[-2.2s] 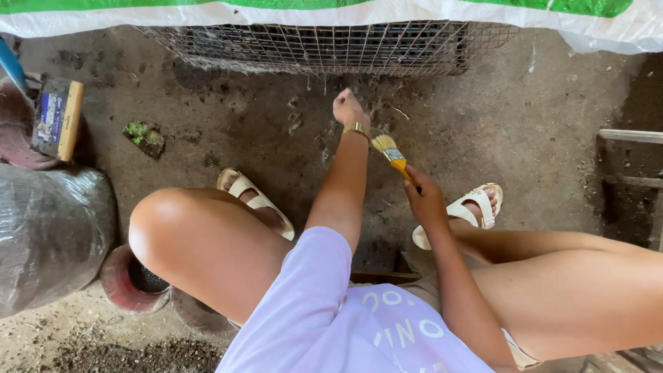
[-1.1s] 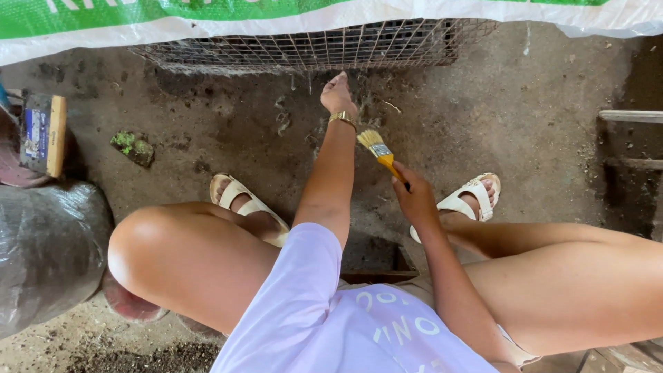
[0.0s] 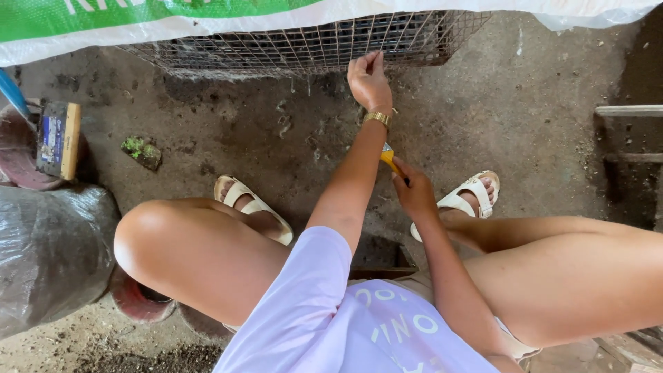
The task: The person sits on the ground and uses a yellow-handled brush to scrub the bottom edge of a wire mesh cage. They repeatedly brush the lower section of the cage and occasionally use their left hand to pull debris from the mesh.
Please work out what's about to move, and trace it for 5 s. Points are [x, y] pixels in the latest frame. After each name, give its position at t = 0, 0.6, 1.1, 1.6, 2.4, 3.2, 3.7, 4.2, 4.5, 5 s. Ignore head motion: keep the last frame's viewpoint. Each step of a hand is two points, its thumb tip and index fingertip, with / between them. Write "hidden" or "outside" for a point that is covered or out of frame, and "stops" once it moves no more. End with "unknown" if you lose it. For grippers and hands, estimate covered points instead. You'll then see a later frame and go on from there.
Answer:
yellow-handled paintbrush: [387, 155] [381, 161] [382, 159] [382, 161] [384, 161] [383, 160] [383, 93] [373, 98] [395, 90] [429, 85]
left hand: [379, 54]/[378, 55] [324, 89]/[313, 87] [317, 57]/[310, 57] [312, 94]/[311, 92] [377, 35]/[371, 24] [339, 96]/[338, 100] [317, 152]/[322, 162] [325, 151]/[322, 160] [316, 152]/[317, 152] [316, 153]/[318, 159]
right hand: [394, 173]/[394, 156] [391, 176]/[392, 161] [392, 176]/[392, 160] [390, 177]/[391, 161] [392, 176]/[393, 160] [391, 174]/[392, 161] [385, 109]/[386, 99] [377, 111]/[378, 101] [397, 96]/[398, 88] [432, 93]/[433, 85]

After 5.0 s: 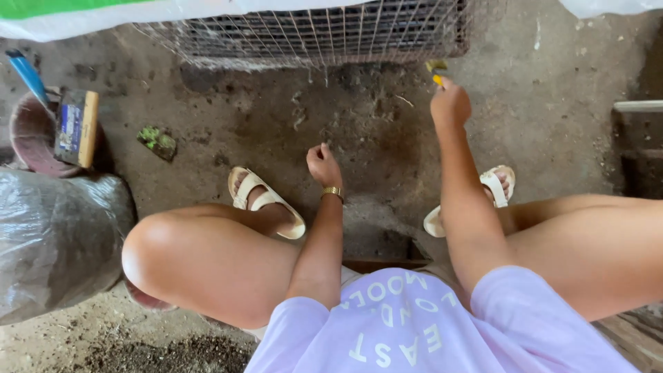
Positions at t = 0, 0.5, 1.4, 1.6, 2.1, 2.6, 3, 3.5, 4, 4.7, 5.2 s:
yellow-handled paintbrush: [438, 78] [438, 81] [408, 93] [374, 87] [361, 87] [345, 79] [344, 110] [353, 85] [356, 80] [349, 76] [346, 80]
right hand: [441, 85]/[442, 78] [442, 89]/[443, 82] [412, 96]/[413, 91] [379, 98]/[378, 91] [366, 98]/[366, 92] [350, 91]/[347, 84] [352, 107]/[349, 105] [359, 85]/[357, 82] [366, 80]/[364, 79] [362, 76]/[358, 75] [354, 87]/[355, 83]

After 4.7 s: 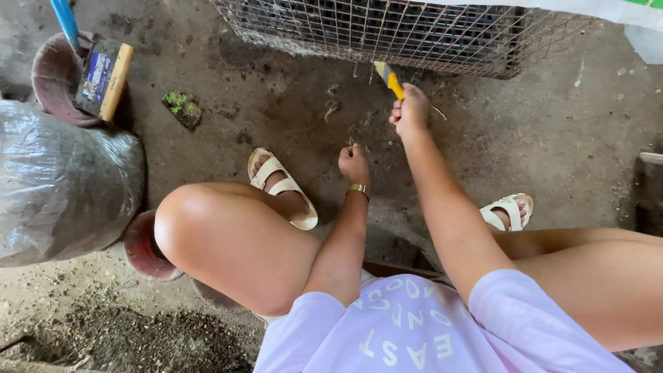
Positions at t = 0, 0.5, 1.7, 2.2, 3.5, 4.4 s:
yellow-handled paintbrush: [394, 83] [391, 86] [379, 98] [398, 98] [373, 93] [377, 104]
right hand: [408, 85]/[403, 83] [399, 95]/[398, 91] [385, 99]/[384, 97] [405, 106]/[403, 102] [385, 106]/[381, 98] [384, 112]/[385, 107]

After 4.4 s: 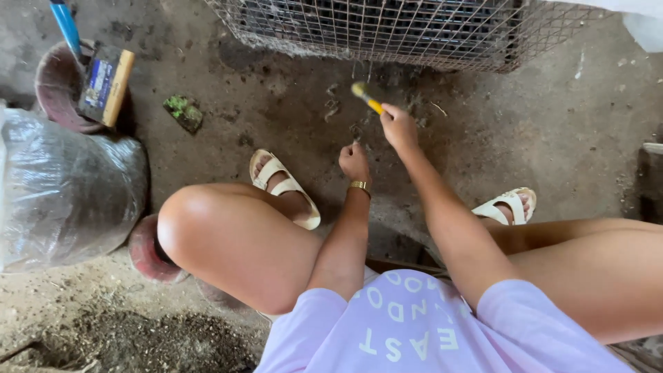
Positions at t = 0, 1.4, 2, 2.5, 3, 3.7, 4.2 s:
yellow-handled paintbrush: [373, 104] [376, 84] [393, 92] [392, 115] [387, 112] [446, 148] [463, 130]
left hand: [356, 143]/[360, 148] [357, 145]/[361, 150] [358, 143]/[362, 149] [357, 142]/[361, 148] [356, 141]/[359, 145] [364, 98]/[356, 96] [372, 94]/[370, 97]
right hand: [380, 111]/[381, 106] [390, 109]/[387, 91] [402, 117]/[404, 100] [400, 131]/[399, 118] [393, 128]/[393, 116] [461, 167]/[458, 155] [480, 159]/[474, 140]

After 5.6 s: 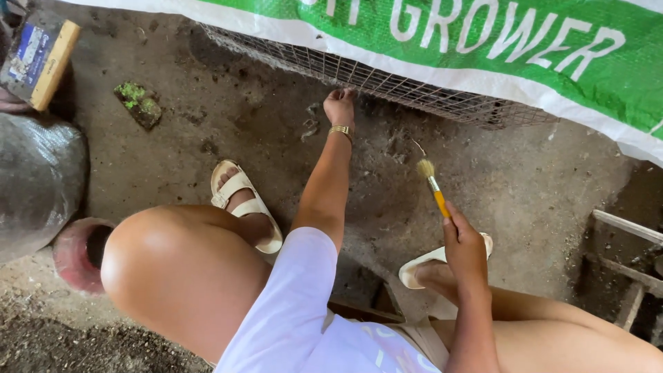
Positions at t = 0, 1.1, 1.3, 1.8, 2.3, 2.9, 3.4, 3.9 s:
yellow-handled paintbrush: [437, 193] [438, 195] [437, 194] [436, 193] [438, 195] [399, 184] [393, 128] [386, 120]
left hand: [349, 89]/[347, 89] [375, 95]/[374, 98] [375, 103]/[371, 104] [375, 94]/[374, 93] [393, 153]/[392, 154] [371, 178]/[365, 180] [350, 182]/[347, 174] [349, 179]/[349, 174]
right hand: [447, 224]/[445, 204] [447, 222]/[446, 202] [446, 222]/[446, 203] [446, 221]/[444, 201] [445, 224]/[443, 204] [400, 205]/[407, 188] [393, 146]/[398, 129] [396, 132]/[391, 121]

